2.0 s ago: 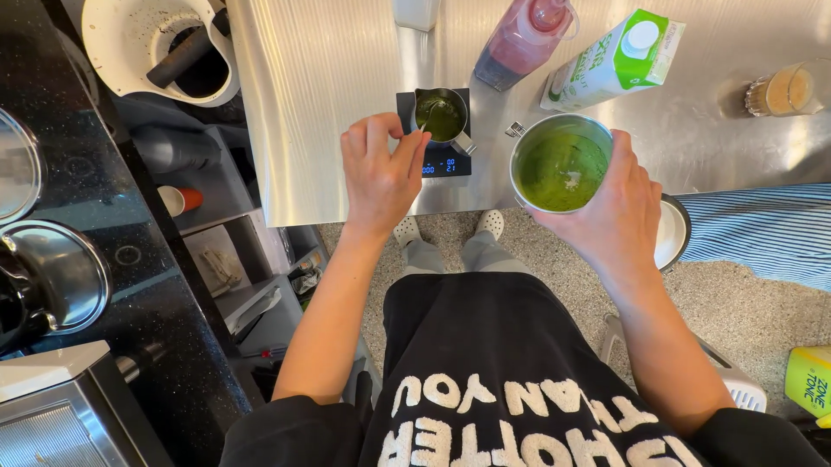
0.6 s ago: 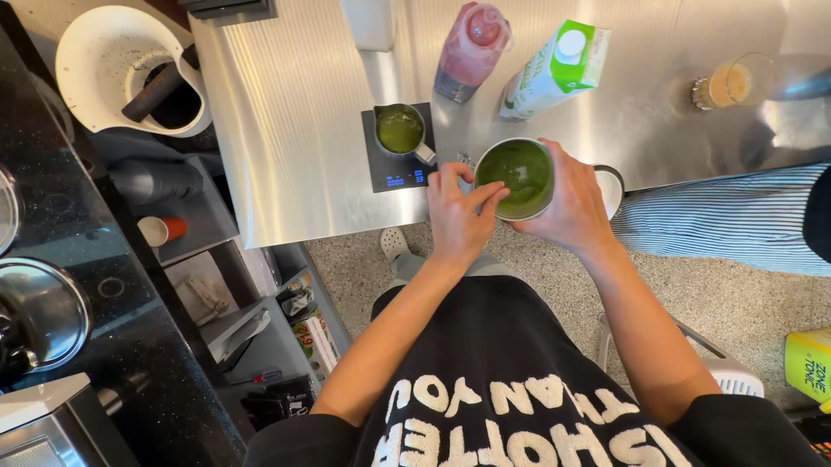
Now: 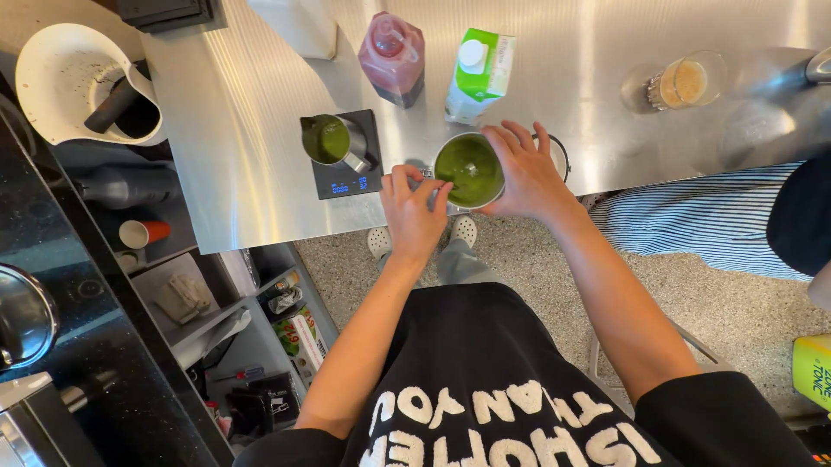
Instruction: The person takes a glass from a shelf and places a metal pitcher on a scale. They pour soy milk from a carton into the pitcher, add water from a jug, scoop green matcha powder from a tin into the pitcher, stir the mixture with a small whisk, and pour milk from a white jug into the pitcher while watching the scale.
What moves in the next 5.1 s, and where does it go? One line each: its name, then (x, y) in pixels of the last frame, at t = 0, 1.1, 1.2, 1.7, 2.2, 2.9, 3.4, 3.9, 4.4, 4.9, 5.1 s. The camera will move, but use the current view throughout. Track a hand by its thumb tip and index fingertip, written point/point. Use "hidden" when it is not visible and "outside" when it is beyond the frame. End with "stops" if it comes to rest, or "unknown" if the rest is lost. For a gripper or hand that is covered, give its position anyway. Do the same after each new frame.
white matcha tin with hinged lid: (470, 171) (480, 171) (481, 171) (477, 165) (484, 170) (438, 196) (439, 189) (447, 188) (448, 188) (465, 184) (463, 184)
long metal spoon: (454, 183) (489, 179) (488, 173) (490, 171) (498, 182) (424, 201) (438, 195) (439, 197) (417, 199) (373, 214) (380, 212)
left hand: (449, 188)/(442, 185) (487, 193)/(481, 190) (484, 186)/(479, 181) (488, 186)/(485, 181) (499, 204)/(494, 202) (388, 212)/(395, 220) (402, 202)/(407, 204) (400, 199)/(409, 203) (381, 205)/(389, 210) (336, 229)/(346, 234) (341, 226)/(351, 232)
right hand: (474, 212)/(484, 131) (530, 204)/(584, 114) (530, 206)/(586, 113) (527, 197)/(585, 111) (554, 197)/(633, 134) (505, 211)/(514, 144) (519, 205)/(520, 135) (515, 208)/(498, 153) (502, 203)/(454, 167) (479, 203)/(429, 173) (457, 227)/(470, 146)

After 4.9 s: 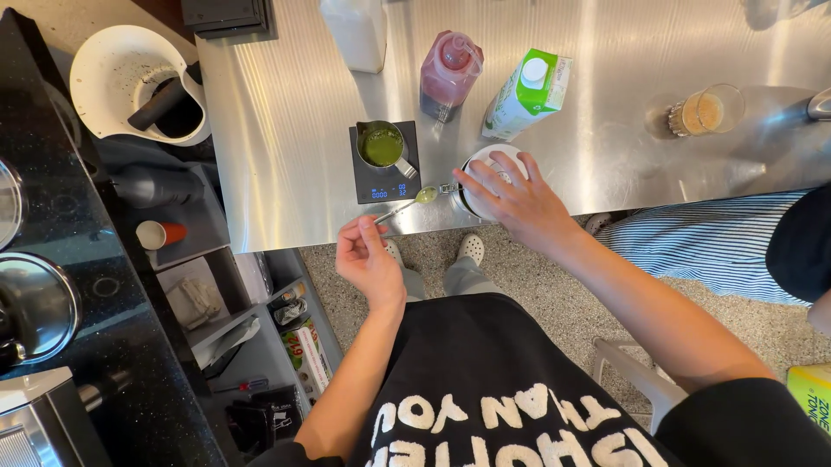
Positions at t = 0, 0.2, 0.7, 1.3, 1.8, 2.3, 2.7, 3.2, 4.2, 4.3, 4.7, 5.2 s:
white matcha tin with hinged lid: (491, 183) (491, 182) (473, 177) (470, 176) (486, 173) (485, 176) (483, 178) (483, 180) (484, 177) (485, 176) (484, 173) (490, 177)
long metal spoon: (404, 206) (412, 204) (456, 173) (465, 180) (479, 180) stops
left hand: (366, 220)/(374, 226) (371, 217)/(379, 224) (416, 188)/(426, 196) (436, 197)/(438, 193) (424, 196)/(437, 201) (409, 190)/(422, 187) (426, 200)/(432, 189) (433, 196)/(431, 174) (434, 194)/(433, 175) (434, 194)/(434, 175) (423, 200)/(428, 182) (448, 211)/(441, 182)
right hand: (502, 202)/(459, 170) (482, 224)/(501, 145) (470, 202)/(512, 159) (464, 203)/(533, 147) (477, 199)/(555, 136) (475, 204)/(550, 139) (473, 206)/(547, 140) (473, 207)/(545, 142) (473, 206)/(545, 139) (473, 206)/(538, 141) (474, 205)/(516, 175) (481, 208)/(524, 180)

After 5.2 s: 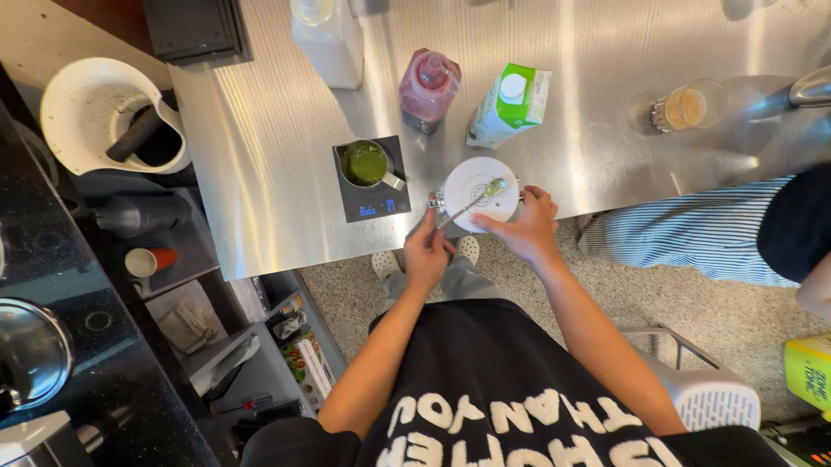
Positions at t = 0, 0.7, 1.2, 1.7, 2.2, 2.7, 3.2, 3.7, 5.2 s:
white matcha tin with hinged lid: (480, 195) (598, 150) (593, 61) (512, 71) stops
stainless steel fridge door: hidden hidden hidden hidden hidden hidden (373, 237) (372, 247) (313, 313)
left hand: (442, 228)/(434, 200) (477, 233)/(479, 214) (471, 255)/(471, 244) (465, 265)/(466, 255) (473, 300)/(460, 303) (447, 261)/(443, 252) (424, 223)/(433, 224) (431, 295)/(430, 286) (371, 192)/(364, 186)
right hand: (474, 225)/(516, 196) (586, 170)/(603, 166) (580, 70)/(597, 72) (556, 70)/(567, 36) (517, 227)/(513, 222) (452, 292)/(450, 286) (477, 320)/(471, 316) (477, 331)/(470, 315) (405, 251)/(397, 246)

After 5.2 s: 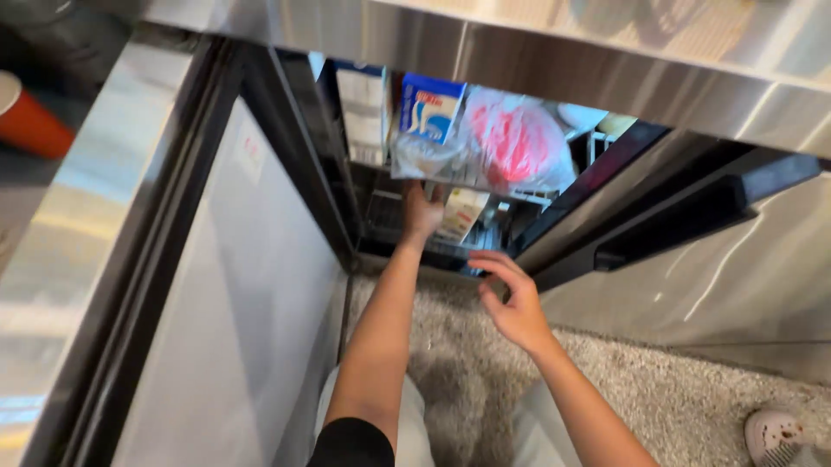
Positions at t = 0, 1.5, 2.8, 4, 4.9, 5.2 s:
left hand: (438, 187)/(430, 172) (448, 313)/(376, 264) unknown
right hand: (483, 288)/(471, 267) (462, 293)/(464, 272) unknown

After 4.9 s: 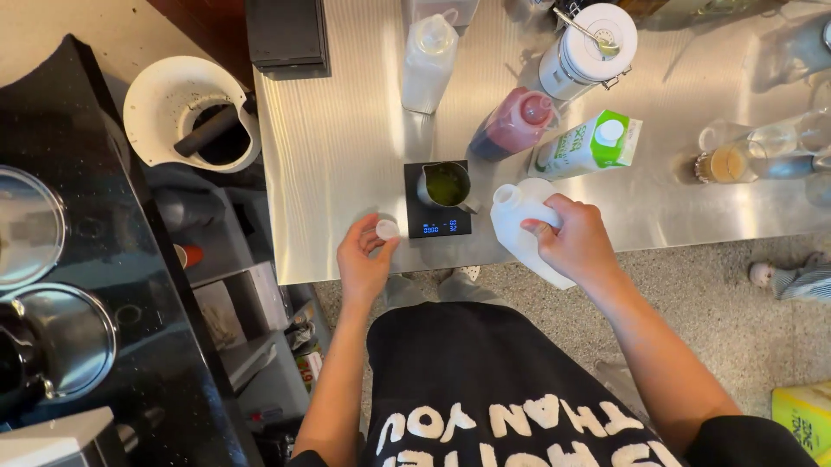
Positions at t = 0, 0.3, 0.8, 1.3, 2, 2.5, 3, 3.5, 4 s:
white plastic milk jug: (535, 231) (538, 230) (547, 226) (558, 228) (563, 226) (561, 222) (531, 219) (532, 236) (533, 230)
small white jug cap: (387, 230) (387, 221) (385, 213) stops
left hand: (396, 239)/(378, 215) (395, 232)/(384, 211) (395, 230)/(377, 199) (393, 233)/(378, 200) (392, 233)/(379, 201) (394, 233)/(379, 201) (442, 271)/(444, 235) (470, 268)/(468, 227) (407, 240)/(402, 242)
right hand: (526, 224)/(541, 217) (515, 220)/(529, 217) (513, 218)/(529, 212) (519, 219)/(534, 212) (518, 218)/(531, 211) (514, 215)/(527, 207) (525, 213)/(535, 208) (533, 226)/(539, 225) (523, 225)/(532, 218)

